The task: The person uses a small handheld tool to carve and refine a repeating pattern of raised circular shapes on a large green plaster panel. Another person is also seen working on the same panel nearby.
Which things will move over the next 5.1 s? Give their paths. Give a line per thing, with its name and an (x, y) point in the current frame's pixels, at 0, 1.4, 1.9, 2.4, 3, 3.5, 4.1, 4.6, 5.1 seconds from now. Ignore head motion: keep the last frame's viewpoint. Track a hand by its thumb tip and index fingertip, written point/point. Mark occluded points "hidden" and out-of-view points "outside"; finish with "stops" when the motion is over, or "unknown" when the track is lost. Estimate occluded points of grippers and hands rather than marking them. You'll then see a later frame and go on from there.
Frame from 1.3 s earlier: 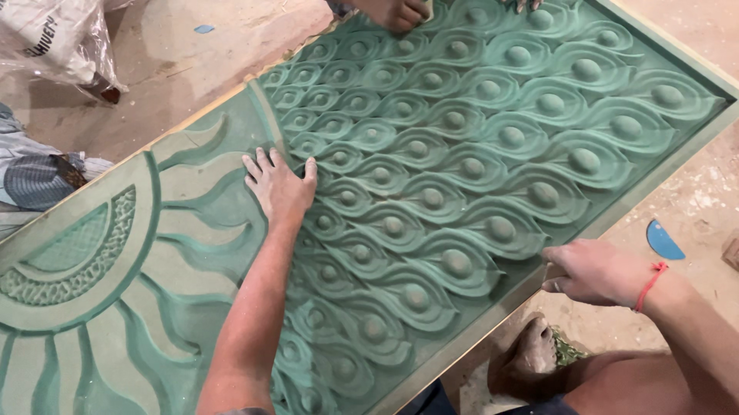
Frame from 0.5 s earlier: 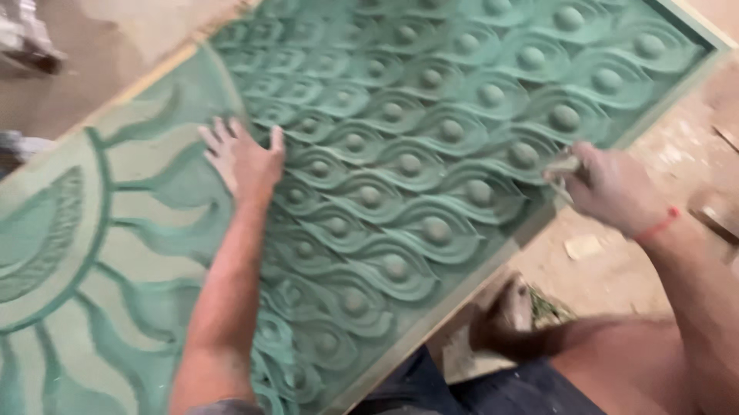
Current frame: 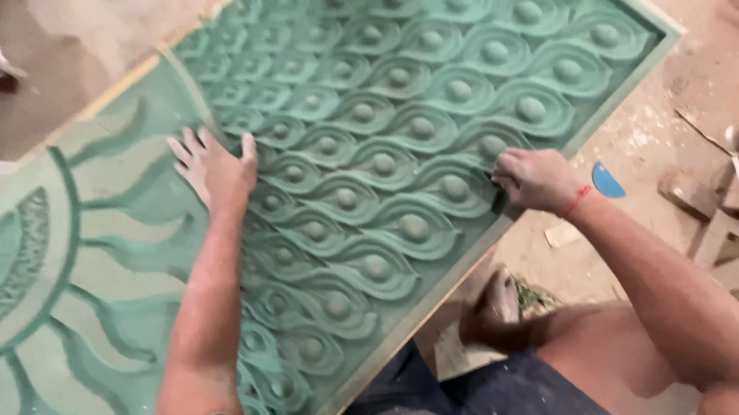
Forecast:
folded piece of sandpaper: (499, 173) hidden (536, 177) (513, 180) (503, 164) (505, 163) (499, 166) (498, 165) (506, 165)
right hand: (499, 182)/(504, 177) (538, 191)/(536, 187) (530, 188)/(533, 180) (514, 184)/(528, 171) (507, 170)/(504, 167) (506, 174)/(508, 168) (501, 176)/(509, 167) stops

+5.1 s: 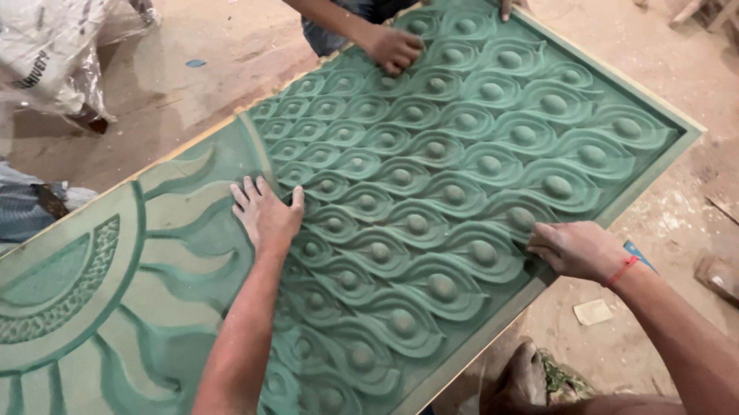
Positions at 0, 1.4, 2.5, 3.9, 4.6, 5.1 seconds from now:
folded piece of sandpaper: (533, 237) (565, 207) (567, 211) (568, 214) (619, 192) (611, 201)
left hand: (299, 189)/(256, 177) (294, 192)/(253, 179) (286, 194)/(246, 183) (286, 197)/(249, 186) (295, 195)/(256, 185) (298, 194)/(260, 183)
right hand: (531, 252)/(535, 245) (567, 219)/(577, 215) (560, 220)/(569, 213) (562, 222)/(577, 214) (616, 200)/(625, 191) (608, 203)/(622, 203)

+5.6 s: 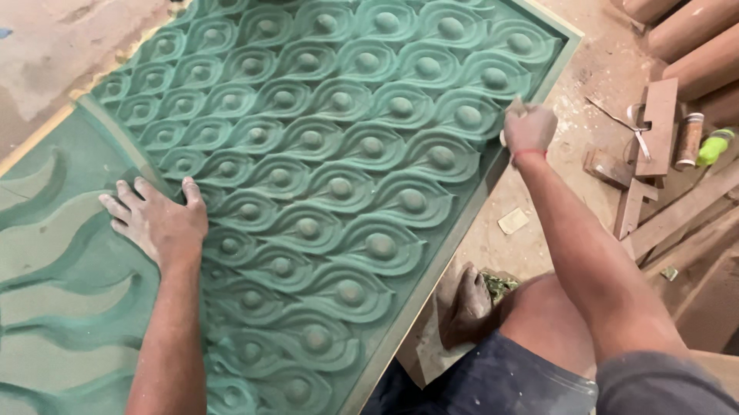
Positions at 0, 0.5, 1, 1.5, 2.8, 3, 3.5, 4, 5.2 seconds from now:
folded piece of sandpaper: (515, 110) (515, 120) (515, 117) (513, 111) (505, 104) (495, 101) (510, 89) (510, 94) (502, 100)
left hand: (189, 182)/(136, 181) (188, 184)/(133, 182) (188, 184)/(134, 182) (186, 184)/(133, 183) (177, 189)/(124, 187) (176, 188)/(123, 187) (179, 190)/(124, 187) stops
right hand: (511, 105)/(516, 116) (509, 119)/(514, 118) (511, 117)/(519, 119) (516, 106)/(522, 112) (500, 107)/(502, 105) (496, 104)/(497, 98) (501, 101)/(505, 98) (514, 102)/(521, 84) (499, 110)/(510, 99)

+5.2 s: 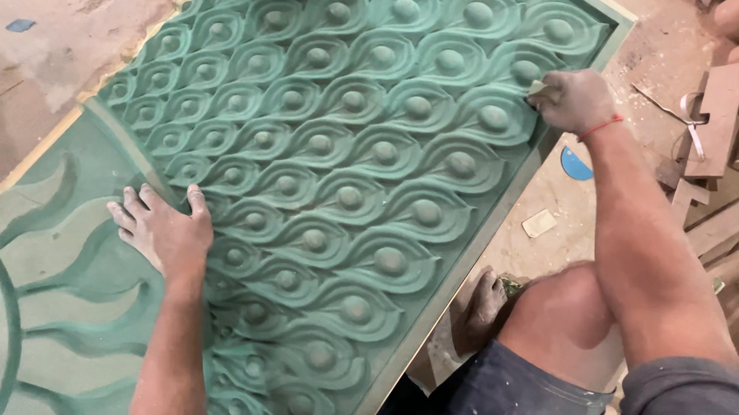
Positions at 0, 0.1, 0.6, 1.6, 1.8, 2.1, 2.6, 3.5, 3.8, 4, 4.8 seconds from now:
folded piece of sandpaper: (538, 90) (536, 91) (550, 92) (545, 94) (533, 91) (534, 91) (538, 76) (323, 165) (321, 173) (341, 155) (315, 175)
left hand: (194, 190)/(142, 188) (194, 190)/(142, 187) (191, 188)/(139, 185) (194, 185)/(142, 184) (194, 184)/(141, 184) (194, 184)/(141, 184) (200, 175)/(146, 173) (183, 216)/(124, 213) stops
right hand: (533, 100)/(547, 88) (535, 101)/(547, 92) (533, 99)/(547, 93) (547, 100)/(548, 92) (548, 98)/(550, 93) (545, 99)/(542, 84) (529, 84)/(538, 75) (332, 171)/(335, 160) (330, 173)/(337, 165) (341, 168)/(341, 156) (321, 176)/(326, 174)

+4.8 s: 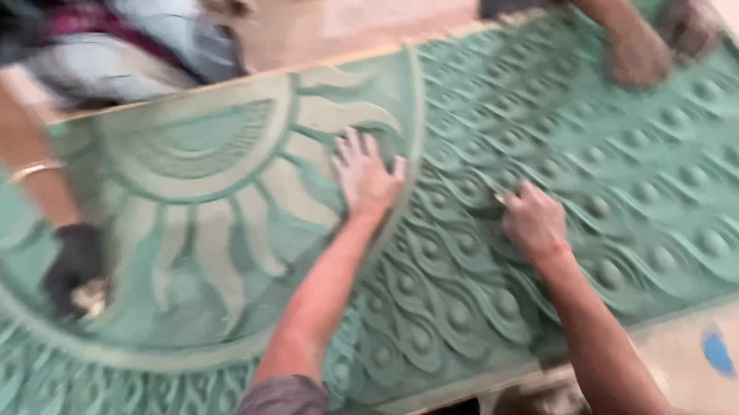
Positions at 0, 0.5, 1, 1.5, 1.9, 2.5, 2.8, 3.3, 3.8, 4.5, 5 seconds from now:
folded piece of sandpaper: (503, 198) (498, 198) (503, 195) (502, 201) (504, 201) (500, 180) (499, 176) (516, 186) (511, 190) (499, 185) (507, 185)
right hand: (509, 202)/(512, 203) (501, 203)/(502, 202) (506, 202)/(507, 196) (504, 202)/(501, 197) (505, 201)/(502, 196) (495, 187)/(507, 181) (489, 182)/(504, 175) (505, 190)/(523, 185) (499, 190)/(509, 187) (507, 189)/(505, 183) (499, 188)/(510, 184)

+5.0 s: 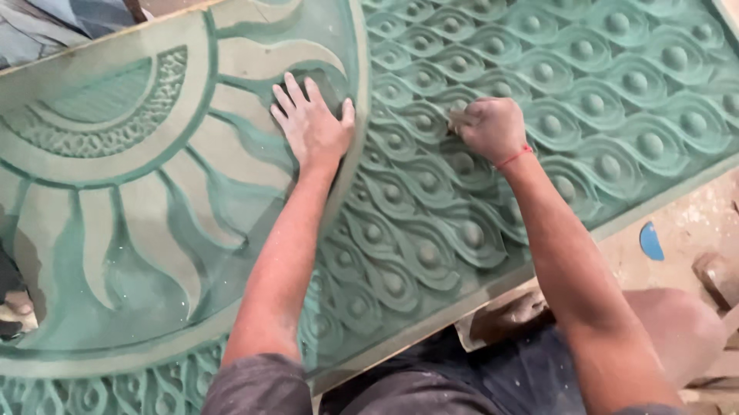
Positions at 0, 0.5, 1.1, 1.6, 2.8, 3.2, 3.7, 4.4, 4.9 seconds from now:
folded piece of sandpaper: (460, 119) (467, 136) (485, 102) (445, 76) (439, 87) (452, 181) (427, 205) (430, 184) (434, 204)
left hand: (348, 103)/(304, 78) (344, 103)/(302, 78) (365, 189)/(333, 149) (367, 194)/(335, 154) (365, 193)/(333, 153) (364, 193)/(333, 159) (328, 359)/(286, 332) (325, 356)/(288, 337) (326, 356)/(290, 338)
right hand: (452, 122)/(462, 117) (455, 144)/(469, 139) (476, 107)/(489, 100) (451, 78)/(455, 78) (443, 88)/(454, 93) (444, 188)/(457, 181) (419, 204)/(433, 208) (420, 185)/(437, 194) (428, 213)/(436, 205)

